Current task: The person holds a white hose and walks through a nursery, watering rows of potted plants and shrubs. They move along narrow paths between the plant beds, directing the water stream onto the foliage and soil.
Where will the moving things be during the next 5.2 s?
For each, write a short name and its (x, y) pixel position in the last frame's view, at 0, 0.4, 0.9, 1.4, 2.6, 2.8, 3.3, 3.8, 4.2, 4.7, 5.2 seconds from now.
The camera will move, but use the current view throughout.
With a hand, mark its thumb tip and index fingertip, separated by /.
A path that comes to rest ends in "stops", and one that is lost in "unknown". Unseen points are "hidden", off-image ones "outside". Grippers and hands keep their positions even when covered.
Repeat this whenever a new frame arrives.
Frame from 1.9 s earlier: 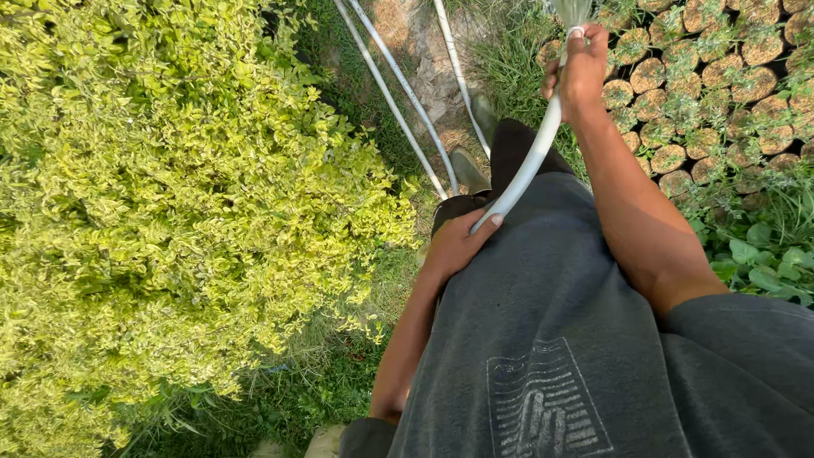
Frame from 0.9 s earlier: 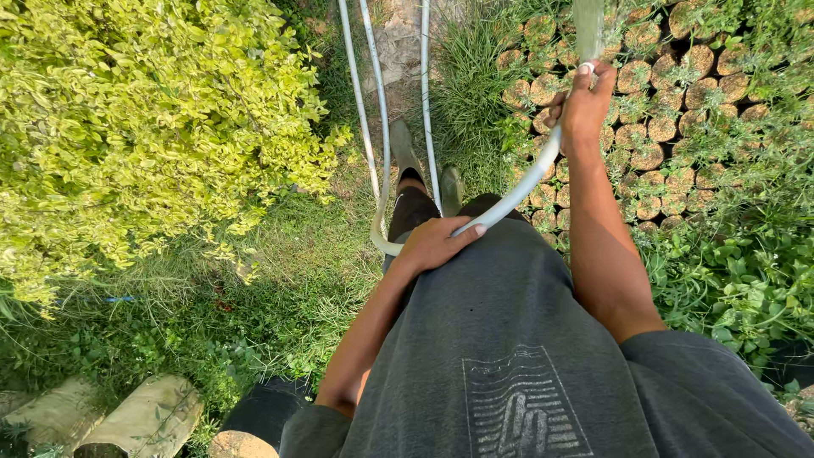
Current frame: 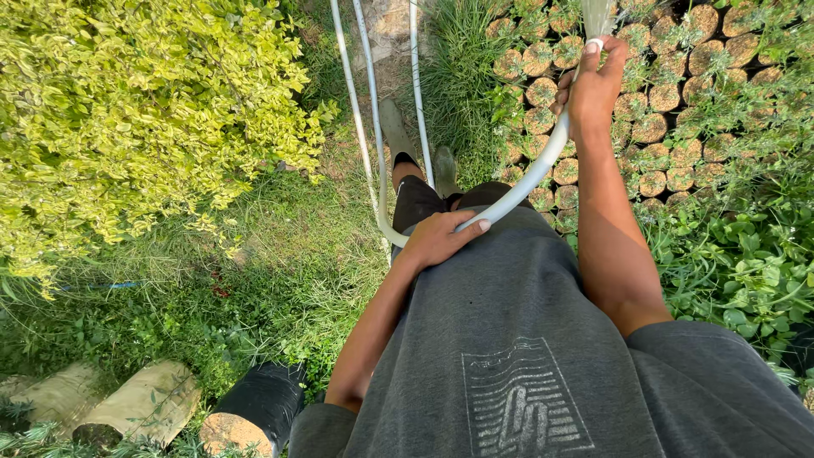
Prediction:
white garden hose: (538, 170) (549, 182) (563, 180) (554, 190) (542, 169) (542, 172) (529, 181) (511, 179) (514, 173) (512, 175) (502, 169)
left hand: (486, 224)/(482, 228) (497, 234)/(491, 234) (509, 232)/(501, 234) (501, 238)/(493, 241) (491, 220)/(485, 222) (488, 220)/(482, 225) (495, 226)/(485, 225) (482, 220)/(465, 232) (477, 215)/(458, 228) (477, 214)/(458, 224) (469, 201)/(451, 214)
right hand: (593, 47)/(592, 46) (604, 66)/(602, 70) (631, 51)/(628, 49) (612, 79)/(611, 81) (607, 41)/(606, 43) (602, 49)/(601, 53) (568, 79)/(562, 79) (541, 78)/(539, 76) (557, 78)/(554, 77) (561, 81)/(558, 78) (546, 90)/(543, 89)

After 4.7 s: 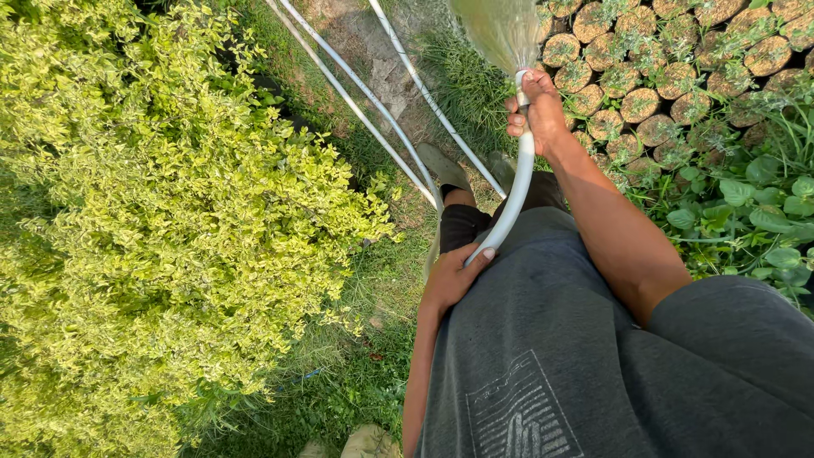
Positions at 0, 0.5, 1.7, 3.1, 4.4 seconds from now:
white garden hose: (519, 191) (510, 187) (411, 151) outside outside
left hand: (491, 251)/(488, 261) (480, 242)/(478, 255) (354, 193)/(368, 201) outside outside
right hand: (527, 76)/(522, 75) (523, 86)/(520, 87) (455, 55)/(451, 55) outside outside

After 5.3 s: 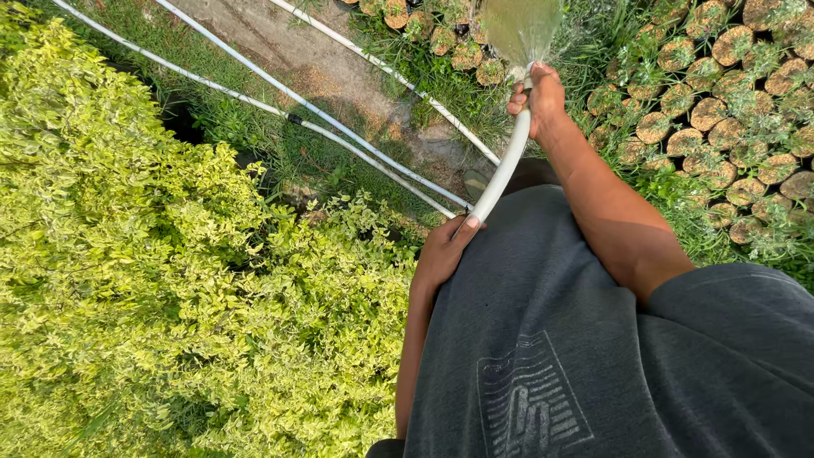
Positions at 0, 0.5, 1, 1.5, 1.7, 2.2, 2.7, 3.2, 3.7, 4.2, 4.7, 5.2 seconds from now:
white garden hose: (507, 167) (509, 165) (542, 141) (589, 124) (601, 115) (674, 66) (722, 40) (751, 23) (708, 63) (772, 32) outside outside
left hand: (475, 220)/(480, 228) (482, 221)/(492, 235) (520, 201)/(526, 213) (577, 168)/(571, 188) (595, 158)/(585, 179) (669, 110)/(653, 140) (726, 76)/(702, 115) (761, 53)/(723, 101) (751, 76)/(712, 120) (797, 60)/(742, 100) outside/(766, 33) outside
right hand: (536, 67)/(536, 68) (525, 60)/(524, 62) (564, 36)/(562, 37) (611, 34)/(614, 34) (619, 30)/(622, 32) outside outside outside outside outside outside outside

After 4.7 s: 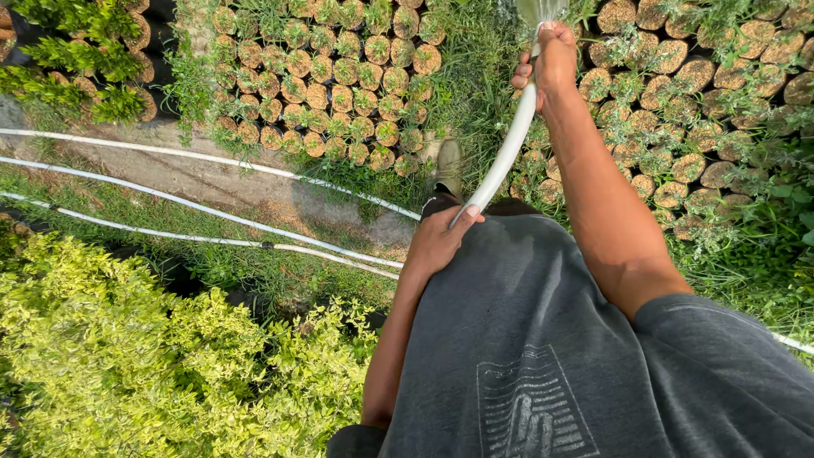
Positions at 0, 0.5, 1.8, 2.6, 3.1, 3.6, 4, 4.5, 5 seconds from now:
white garden hose: (510, 149) (499, 112) (500, 127) (501, 116) (506, 126) (509, 147) (500, 168) (568, 196) (575, 177)
left hand: (473, 209)/(478, 223) (444, 169)/(452, 191) (294, 308)/(405, 336) (350, 342)/(477, 336) (424, 355)/(517, 330) (424, 343)/(504, 356) (453, 174)/(440, 174) (464, 212)/(451, 226) (473, 192)/(448, 216)
right hand: (546, 30)/(546, 29) (540, 3)/(541, 4) outside outside outside (555, 6)/(550, 3) (528, 47)/(525, 47) (691, 94)/(688, 96) (731, 50)/(727, 54)

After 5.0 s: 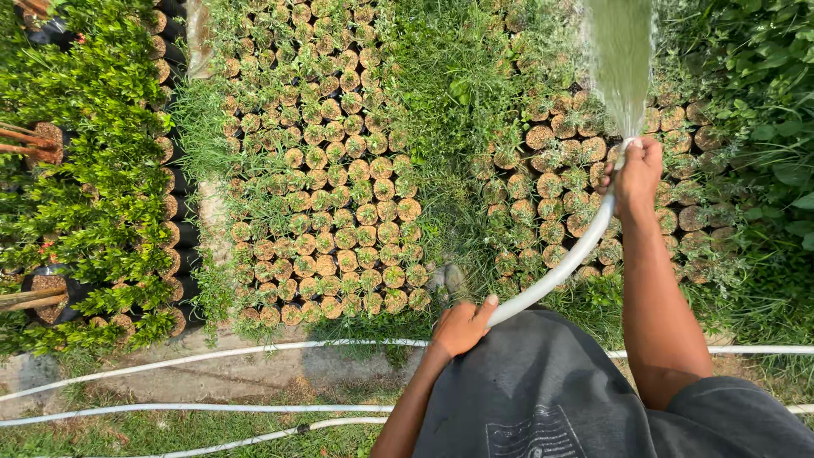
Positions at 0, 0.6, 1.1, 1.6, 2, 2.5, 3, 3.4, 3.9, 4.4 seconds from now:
white garden hose: (572, 260) (558, 238) (574, 243) (598, 243) (605, 243) (611, 245) (613, 249) (614, 252) (615, 259) (618, 266)
left hand: (495, 299)/(482, 328) (504, 293)/(487, 310) (520, 301)/(501, 319) (541, 306)/(519, 325) (545, 305)/(521, 322) (549, 308)/(526, 322) (553, 312)/(531, 324) (553, 315)/(532, 326) (553, 322)/(533, 330) (556, 328)/(540, 331)
right hand: (633, 141)/(631, 144) (634, 118)/(630, 121) (650, 119)/(645, 123) (674, 118)/(667, 123) (684, 120)/(675, 126) (687, 127)/(681, 131) (689, 132)/(682, 137) (686, 137)/(680, 142) (684, 145)/(679, 150) (686, 155)/(680, 159)

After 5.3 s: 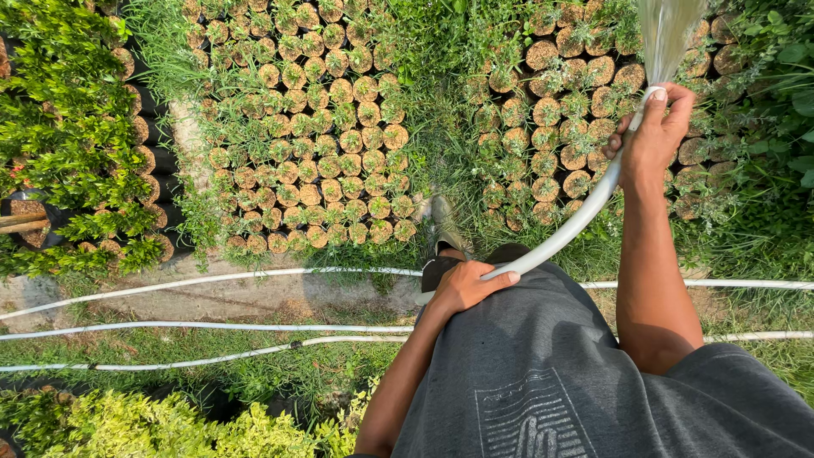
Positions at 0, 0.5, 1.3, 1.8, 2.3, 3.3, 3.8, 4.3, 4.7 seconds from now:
white garden hose: (581, 219) (571, 219) (568, 218) (579, 220) (581, 214) (588, 206) (593, 209) (598, 219) (610, 240)
left hand: (516, 281)/(502, 284) (508, 281)/(495, 285) (509, 285)/(494, 292) (521, 287)/(502, 297) (520, 279)/(501, 290) (517, 267)/(501, 274) (519, 269)/(502, 277) (525, 277)/(507, 282) (540, 294)/(518, 297)
right hand: (663, 90)/(655, 96) (646, 88)/(640, 94) (638, 87)/(630, 92) (651, 87)/(642, 93) (657, 83)/(650, 88) (673, 85)/(666, 90) (679, 92)/(673, 96) (687, 104)/(680, 110) (698, 128)/(692, 132)

